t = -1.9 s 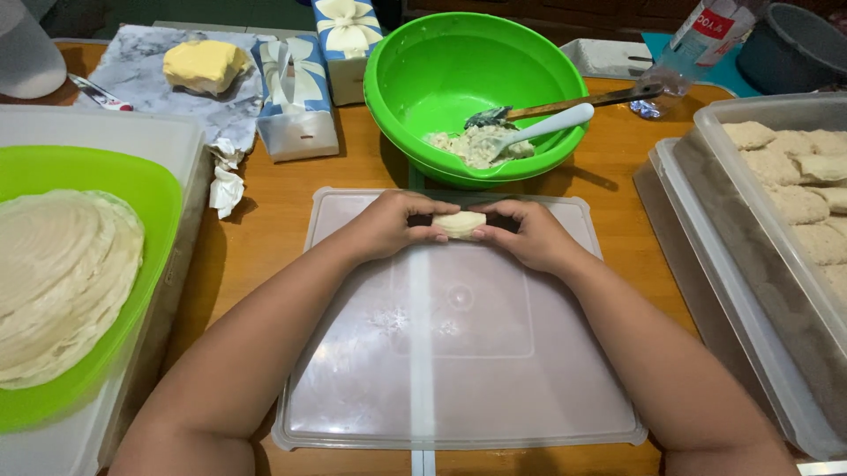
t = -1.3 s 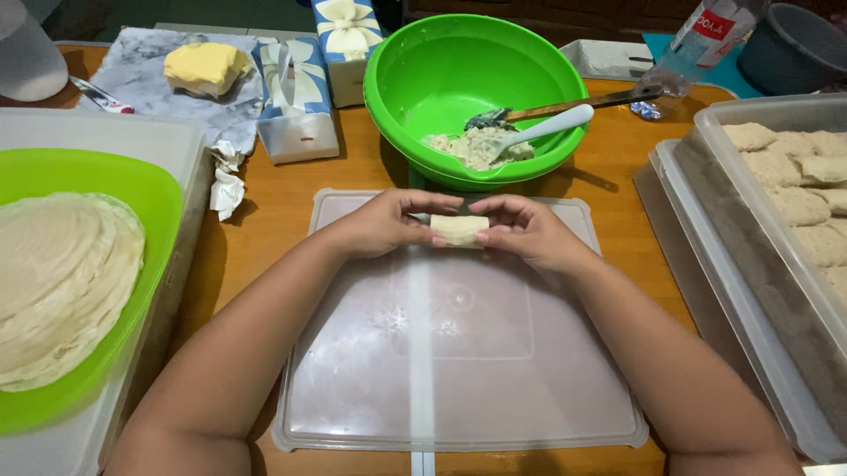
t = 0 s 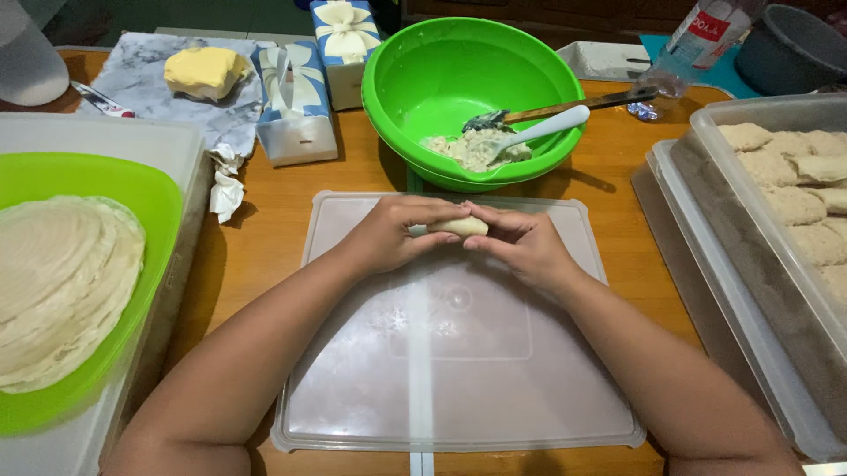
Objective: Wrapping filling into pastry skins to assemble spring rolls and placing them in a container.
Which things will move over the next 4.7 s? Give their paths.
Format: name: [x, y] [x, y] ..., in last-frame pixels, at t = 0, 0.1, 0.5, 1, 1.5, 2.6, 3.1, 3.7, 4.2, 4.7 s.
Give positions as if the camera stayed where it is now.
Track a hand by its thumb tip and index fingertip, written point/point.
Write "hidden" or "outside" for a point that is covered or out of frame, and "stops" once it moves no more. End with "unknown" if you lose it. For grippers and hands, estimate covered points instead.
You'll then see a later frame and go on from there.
pale spring roll: [459, 227] [459, 227] [458, 223] [457, 227] [462, 229] [842, 120] [772, 131] [755, 135] [750, 125] [755, 123]
left hand: [451, 240]/[465, 209] [452, 242]/[467, 211] [452, 239]/[460, 179] [451, 238]/[460, 187] [447, 224]/[448, 191] [424, 214]/[442, 209] stops
right hand: [473, 245]/[466, 200] [473, 240]/[466, 207] [471, 238]/[466, 199] [467, 243]/[460, 204] [476, 231]/[463, 208] outside [792, 110]/[795, 119] [773, 114]/[774, 126] [772, 100]/[783, 112] [787, 96]/[780, 119]

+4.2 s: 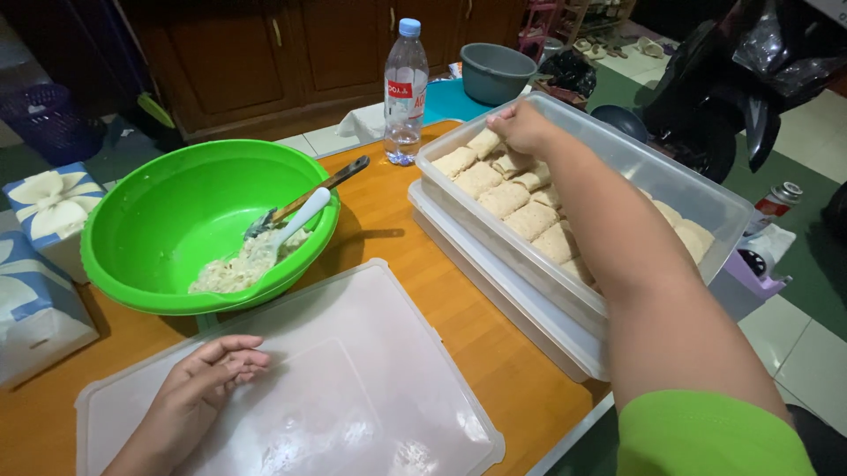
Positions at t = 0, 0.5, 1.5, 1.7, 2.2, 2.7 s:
clear plastic container of rolls: [569, 212] [569, 212] [569, 212] [569, 212] [569, 212] [594, 215]
left hand: [235, 359]/[258, 341] [236, 359]/[259, 342] [240, 360]/[263, 343] [238, 364]/[261, 344] [305, 333]/[326, 323] [438, 146]/[423, 151]
right hand: [487, 120]/[500, 124] [496, 112]/[504, 127] [532, 142]/[550, 133] [585, 155]/[585, 139] [718, 245]/[783, 243] [699, 291]/[704, 241]

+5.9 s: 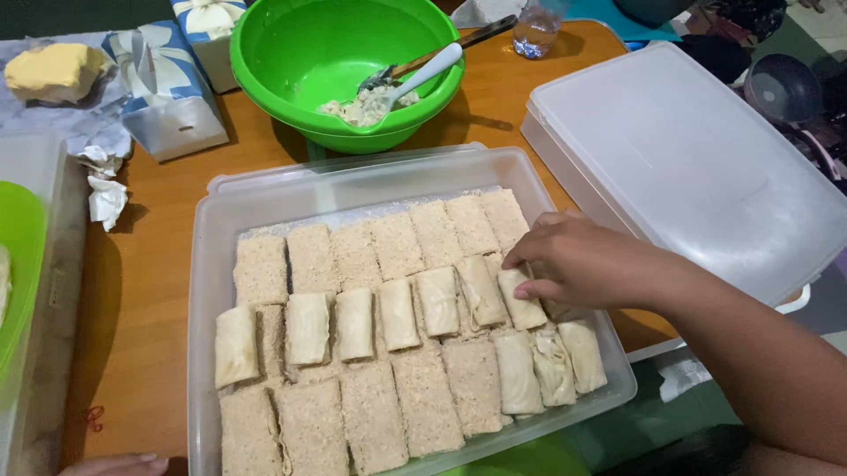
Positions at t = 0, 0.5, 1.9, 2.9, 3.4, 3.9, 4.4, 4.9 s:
pale spring roll: [398, 313] [398, 313] [398, 313] [398, 313] [402, 315] [414, 317] [425, 319] [422, 325]
pale spring roll: [438, 301] [438, 301] [441, 306] [457, 306] [454, 317] stops
pale spring roll: [482, 290] [483, 297] [493, 314] stops
left hand: [38, 475]/[46, 461] outside outside outside outside outside outside outside
right hand: [509, 304]/[503, 266] [486, 311]/[467, 260] [445, 315]/[422, 266] [454, 309]/[438, 277] [400, 310]/[385, 267] [417, 315]/[402, 284] [413, 305]/[402, 291] [373, 297]/[365, 272]

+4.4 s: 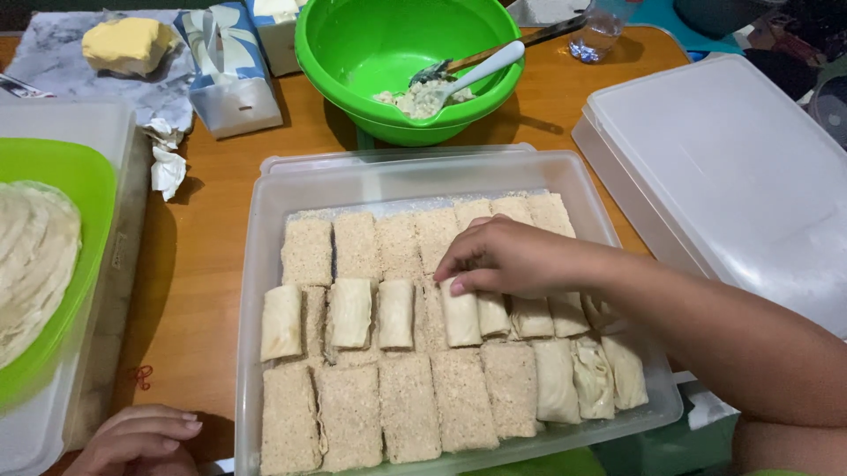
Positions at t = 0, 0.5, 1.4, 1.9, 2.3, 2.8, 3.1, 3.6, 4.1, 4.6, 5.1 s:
pale spring roll: [352, 312] [352, 312] [352, 312] [352, 312] [346, 304] [352, 308] [390, 306] [392, 310] stops
pale spring roll: [396, 313] [396, 313] [420, 301] [425, 308] [429, 319] stops
left hand: [156, 458]/[165, 441] [84, 472]/[173, 439] outside/[168, 440] outside/[168, 439] [63, 472]/[171, 442] [61, 472]/[168, 437] [63, 471]/[168, 435] [61, 471]/[171, 440] outside/[164, 438] [67, 475]/[167, 439] [73, 462]/[166, 436]
right hand: [450, 297]/[439, 283] [413, 285]/[405, 260] [413, 296]/[408, 276] [419, 306]/[407, 274] [345, 308]/[336, 256] [347, 314]/[346, 280] [379, 308]/[376, 283] [379, 313]/[379, 291] [377, 303]/[381, 288] [390, 307]/[386, 291] [400, 306]/[384, 296]

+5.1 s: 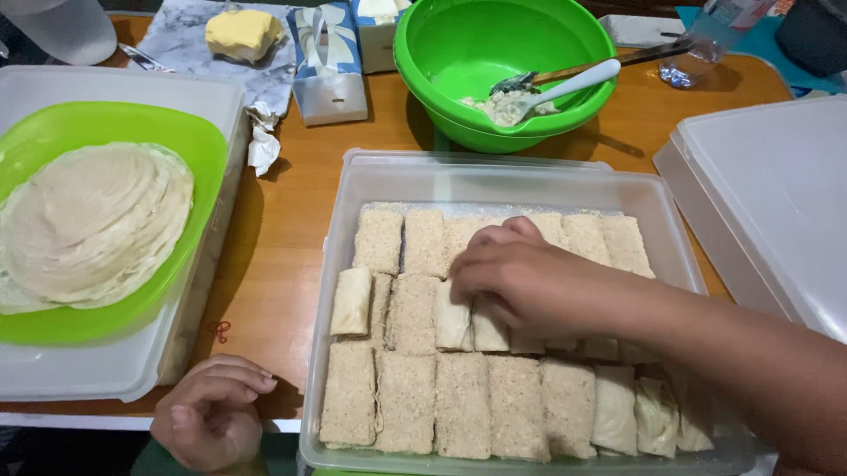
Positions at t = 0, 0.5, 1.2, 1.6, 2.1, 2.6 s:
clear plastic container of rolls: [516, 317] [512, 320] [505, 336] [716, 335] outside outside
left hand: [175, 400]/[243, 394] [293, 334]/[304, 331] [268, 316]/[276, 297] [529, 235]/[531, 223] [802, 131]/[782, 154] [739, 91]/[730, 134]
right hand: [474, 313]/[459, 299] [756, 360]/[776, 394] [748, 390]/[713, 377] outside outside outside

